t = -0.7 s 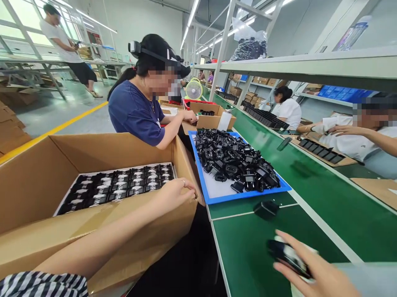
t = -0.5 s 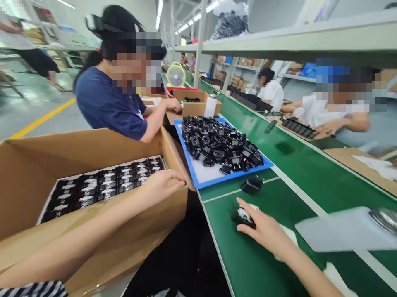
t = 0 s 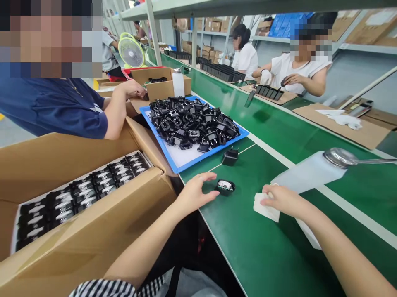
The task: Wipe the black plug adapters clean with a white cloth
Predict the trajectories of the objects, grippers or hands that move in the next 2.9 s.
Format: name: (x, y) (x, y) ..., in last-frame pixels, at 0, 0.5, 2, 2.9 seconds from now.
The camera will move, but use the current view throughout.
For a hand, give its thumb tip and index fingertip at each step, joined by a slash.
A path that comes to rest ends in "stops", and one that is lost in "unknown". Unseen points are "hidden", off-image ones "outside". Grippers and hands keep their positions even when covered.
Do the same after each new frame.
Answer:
white cloth: (267, 207) (227, 176) (248, 192) (248, 192)
black plug adapter cap: hidden hidden (178, 130) (236, 177)
left hand: (217, 192)/(216, 176) (227, 195)/(224, 184) (173, 131)/(176, 130) (223, 182)/(226, 167)
right hand: (262, 198)/(261, 196) (231, 179)/(220, 175) (259, 183)/(257, 175) (238, 180)/(235, 173)

